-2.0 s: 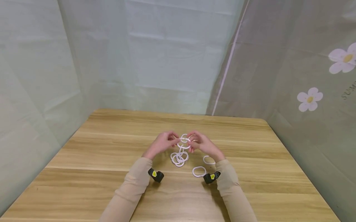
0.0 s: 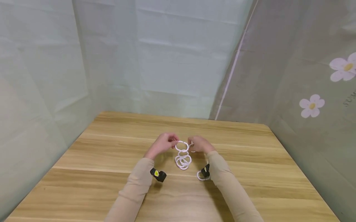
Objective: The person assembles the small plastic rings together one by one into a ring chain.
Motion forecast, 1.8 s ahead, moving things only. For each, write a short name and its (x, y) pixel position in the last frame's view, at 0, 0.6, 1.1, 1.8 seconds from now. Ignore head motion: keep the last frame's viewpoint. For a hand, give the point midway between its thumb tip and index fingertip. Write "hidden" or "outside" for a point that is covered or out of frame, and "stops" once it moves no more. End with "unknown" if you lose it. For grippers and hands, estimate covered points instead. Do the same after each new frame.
left hand: (172, 143) (174, 144) (175, 146) (179, 146)
right hand: (183, 149) (186, 145) (187, 140) (186, 139)

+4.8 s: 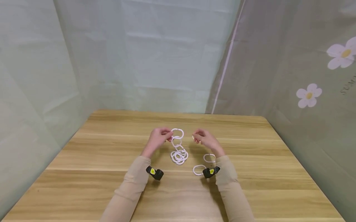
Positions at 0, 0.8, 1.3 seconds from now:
right hand: (187, 136) (192, 140) (192, 140)

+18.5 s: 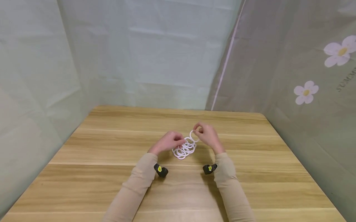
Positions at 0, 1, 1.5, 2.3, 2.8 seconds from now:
white plastic ring chain: (184, 149) (185, 149) (185, 148) (193, 147) (195, 146)
white plastic ring: (195, 136) (192, 136) (194, 135) (212, 137) (223, 138)
left hand: (178, 144) (180, 141) (181, 142) (170, 148) (160, 148)
right hand: (188, 131) (184, 131) (185, 133) (204, 130) (217, 131)

